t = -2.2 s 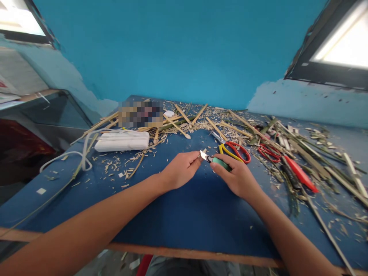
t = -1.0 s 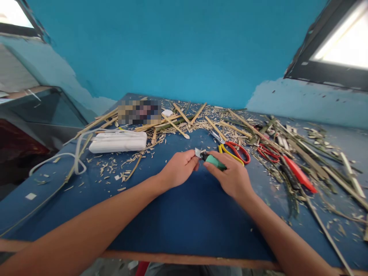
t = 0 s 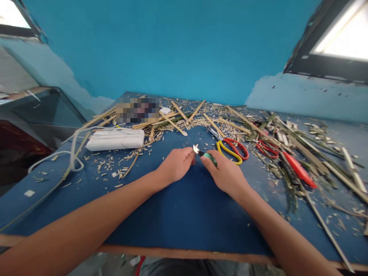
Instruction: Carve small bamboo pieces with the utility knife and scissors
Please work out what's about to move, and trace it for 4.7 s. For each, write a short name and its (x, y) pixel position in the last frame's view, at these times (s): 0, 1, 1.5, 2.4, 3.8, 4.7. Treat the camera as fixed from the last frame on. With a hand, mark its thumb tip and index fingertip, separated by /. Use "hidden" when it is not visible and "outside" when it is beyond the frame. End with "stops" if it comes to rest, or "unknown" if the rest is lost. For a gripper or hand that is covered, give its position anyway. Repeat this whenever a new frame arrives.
green and black utility knife: (209, 158) (210, 154) (213, 154) (211, 154) (214, 152) (215, 156)
left hand: (196, 153)/(194, 164) (197, 148)/(196, 158) (195, 149)/(195, 159) (197, 154)/(191, 166) (198, 147)/(198, 157) (194, 150)/(194, 161)
right hand: (204, 157)/(206, 157) (206, 152)/(203, 152) (208, 157)/(206, 150) (205, 157)/(204, 149) (209, 153)/(207, 150) (208, 157)/(206, 154)

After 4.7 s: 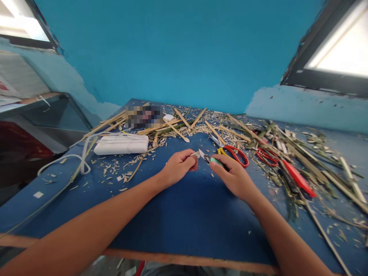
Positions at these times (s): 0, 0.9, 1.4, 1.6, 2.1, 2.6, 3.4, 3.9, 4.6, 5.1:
green and black utility knife: (217, 163) (216, 164) (214, 164) (214, 166) (215, 163) (217, 163) (217, 166) (221, 165) (216, 170) (218, 169)
small carved bamboo piece: (196, 153) (200, 155) (197, 155) (199, 155) (200, 156) (199, 157) (202, 159) (200, 155) (201, 158) (202, 161)
left hand: (197, 157)/(197, 167) (198, 161)/(193, 169) (197, 159)/(193, 168) (198, 160)/(193, 168) (198, 164)/(196, 168) (198, 158)/(203, 160) (203, 163)/(203, 161) (201, 156)/(200, 158) (199, 160)/(199, 164) (201, 164)/(199, 167)
right hand: (211, 163)/(208, 160) (208, 165)/(207, 161) (208, 165)/(207, 162) (209, 166)/(206, 164) (208, 164)/(206, 162) (210, 167)/(209, 157) (210, 170)/(209, 161) (213, 169)/(211, 160) (208, 175)/(204, 165) (210, 173)/(206, 167)

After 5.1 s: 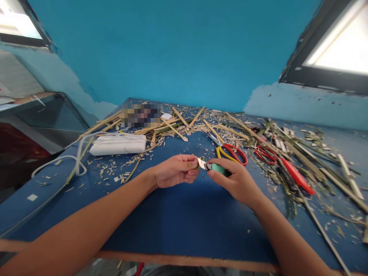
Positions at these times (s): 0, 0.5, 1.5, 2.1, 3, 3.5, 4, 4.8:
green and black utility knife: (217, 169) (215, 172) (215, 171) (216, 169) (214, 164) (217, 160) (217, 165) (216, 167)
left hand: (199, 163)/(197, 167) (198, 166)/(197, 166) (199, 165)/(200, 166) (198, 163)/(198, 165) (202, 161)/(197, 166) (201, 159)/(198, 164) (197, 156)/(194, 162) (202, 164)/(199, 169)
right hand: (209, 173)/(205, 167) (207, 176)/(203, 170) (207, 173)/(202, 168) (208, 174)/(204, 167) (206, 167)/(205, 160) (208, 163)/(209, 154) (208, 168)/(206, 162) (207, 170)/(205, 163)

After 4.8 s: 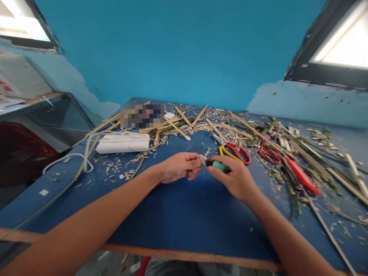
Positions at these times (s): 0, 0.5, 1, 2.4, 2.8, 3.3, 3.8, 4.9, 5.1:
green and black utility knife: (219, 166) (219, 162) (228, 157) (220, 159) (222, 159) (222, 161) (219, 160) (220, 164) (221, 163)
small carved bamboo piece: (203, 159) (205, 155) (204, 158) (210, 164) (213, 165) (212, 167) (210, 166) (201, 153) (202, 153)
left hand: (205, 162)/(202, 167) (204, 158)/(202, 162) (204, 157)/(203, 164) (214, 168)/(212, 179) (213, 166)/(213, 167) (208, 159)/(208, 165) (215, 177)/(214, 176) (207, 155)/(207, 163) (206, 155)/(206, 164)
right hand: (210, 168)/(208, 161) (209, 166)/(208, 158) (214, 162)/(220, 152) (212, 165)/(215, 155) (213, 166)/(216, 154) (213, 168)/(216, 156) (211, 168)/(214, 155) (212, 169)/(213, 163) (213, 169)/(213, 162)

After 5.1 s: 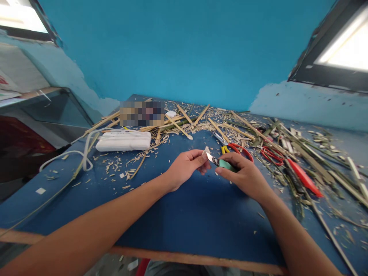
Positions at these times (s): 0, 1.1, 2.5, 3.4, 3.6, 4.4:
small carved bamboo piece: (206, 153) (207, 157) (205, 161) (207, 158) (207, 157) (205, 163)
left hand: (210, 155)/(210, 164) (210, 160)/(205, 169) (210, 169)/(204, 175) (209, 162)/(204, 170) (209, 160)/(205, 170) (210, 169)/(202, 178)

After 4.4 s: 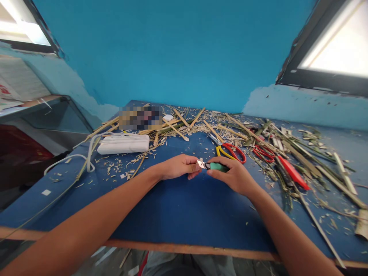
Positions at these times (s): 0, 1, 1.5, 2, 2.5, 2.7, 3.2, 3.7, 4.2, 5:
green and black utility knife: (216, 166) (216, 164) (218, 163) (217, 165) (216, 162) (216, 163) (219, 158) (214, 163) stops
small carved bamboo piece: (200, 162) (198, 154) (200, 156) (200, 160) (201, 158) (201, 158) (199, 153) (199, 154) (200, 155) (201, 157)
left hand: (203, 167)/(197, 176) (202, 157)/(202, 163) (203, 160)/(200, 168) (204, 165)/(198, 175) (203, 162)/(200, 170) (203, 162)/(199, 170) (202, 154)/(201, 162) (200, 157)/(201, 159) (199, 158)/(197, 167) (203, 161)/(202, 163)
right hand: (209, 172)/(207, 165) (209, 170)/(208, 161) (210, 168)/(209, 162) (210, 170)/(207, 164) (209, 168)/(207, 159) (208, 168)/(206, 159) (212, 165)/(214, 151) (208, 169)/(209, 161) stops

